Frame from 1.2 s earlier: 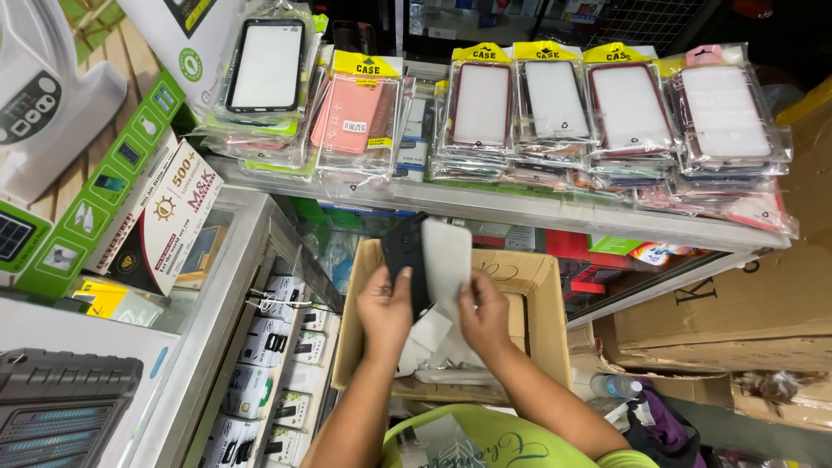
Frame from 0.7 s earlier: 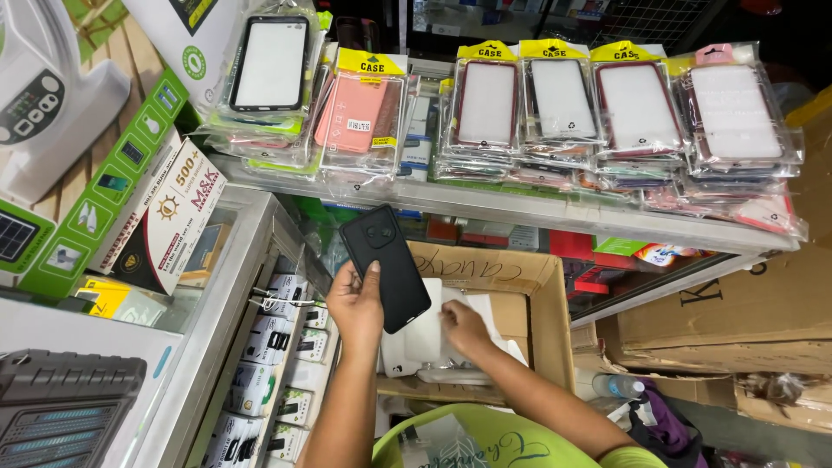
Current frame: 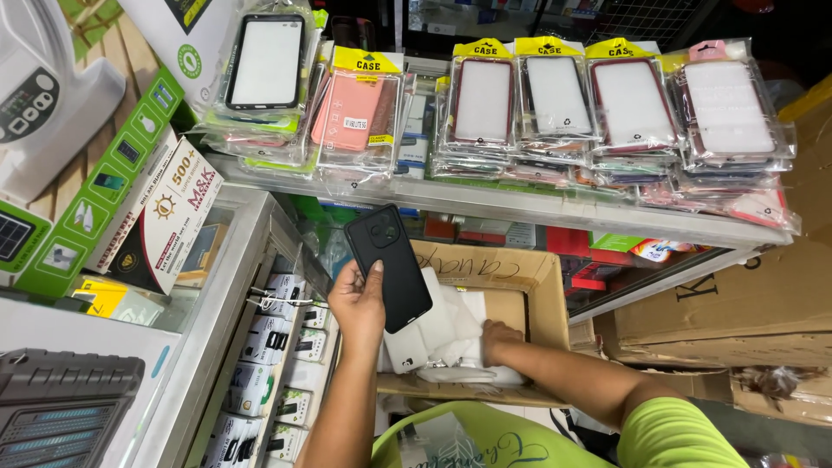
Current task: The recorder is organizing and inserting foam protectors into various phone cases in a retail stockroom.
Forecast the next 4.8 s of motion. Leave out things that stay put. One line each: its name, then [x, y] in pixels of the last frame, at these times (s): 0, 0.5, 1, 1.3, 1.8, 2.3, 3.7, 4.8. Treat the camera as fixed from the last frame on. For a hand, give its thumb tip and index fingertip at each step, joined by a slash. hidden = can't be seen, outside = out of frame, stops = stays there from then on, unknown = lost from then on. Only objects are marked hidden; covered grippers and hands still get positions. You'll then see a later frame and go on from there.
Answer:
black phone case: [387, 268] [377, 269] [428, 290] [438, 299] [433, 296] hidden [465, 293] [398, 273]
narrow white foam insert: hidden [488, 315] [493, 304] [447, 301] [441, 301] [442, 311] hidden hidden
left hand: [378, 263]/[377, 255] [368, 266]/[367, 259] [416, 276]/[423, 271] [418, 278]/[432, 272] [415, 276]/[425, 266] [469, 300]/[468, 284] [472, 310]/[460, 277] [399, 281]/[395, 263]
right hand: [487, 365]/[491, 328] [500, 312]/[495, 297] [501, 285]/[491, 261] [454, 270]/[453, 250] [447, 259]/[456, 243] [455, 270]/[458, 268] [477, 289]/[470, 277] [516, 323]/[503, 303]

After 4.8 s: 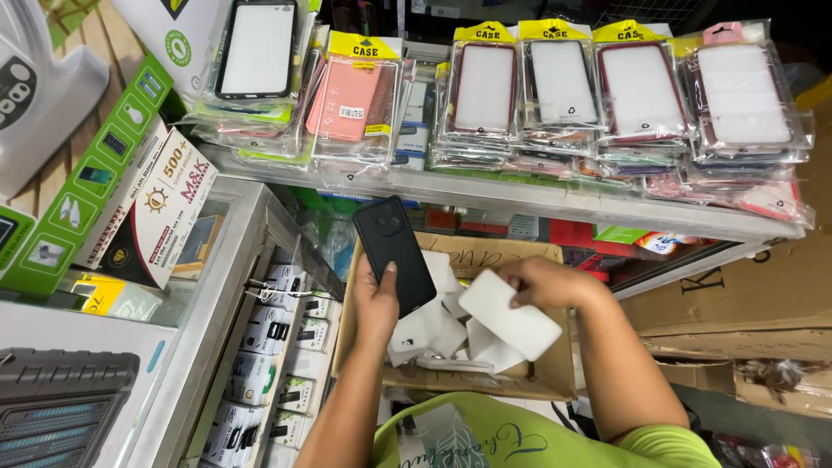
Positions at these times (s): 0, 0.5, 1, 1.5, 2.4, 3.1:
black phone case: [394, 256] [446, 272] [448, 273] [415, 246] [419, 230] [408, 238]
wide white foam insert: [510, 315] [446, 270] [448, 272] [415, 246] [419, 228] [485, 242]
left hand: [394, 264]/[390, 246] [434, 276]/[441, 260] [439, 277]/[441, 259] [421, 257]/[408, 237] [429, 270]/[414, 244] [397, 263]/[395, 249]
right hand: [512, 306]/[500, 286] [465, 265]/[470, 251] [468, 250]/[470, 233] [448, 282]/[457, 239] [435, 288]/[452, 247] [504, 274]/[501, 262]

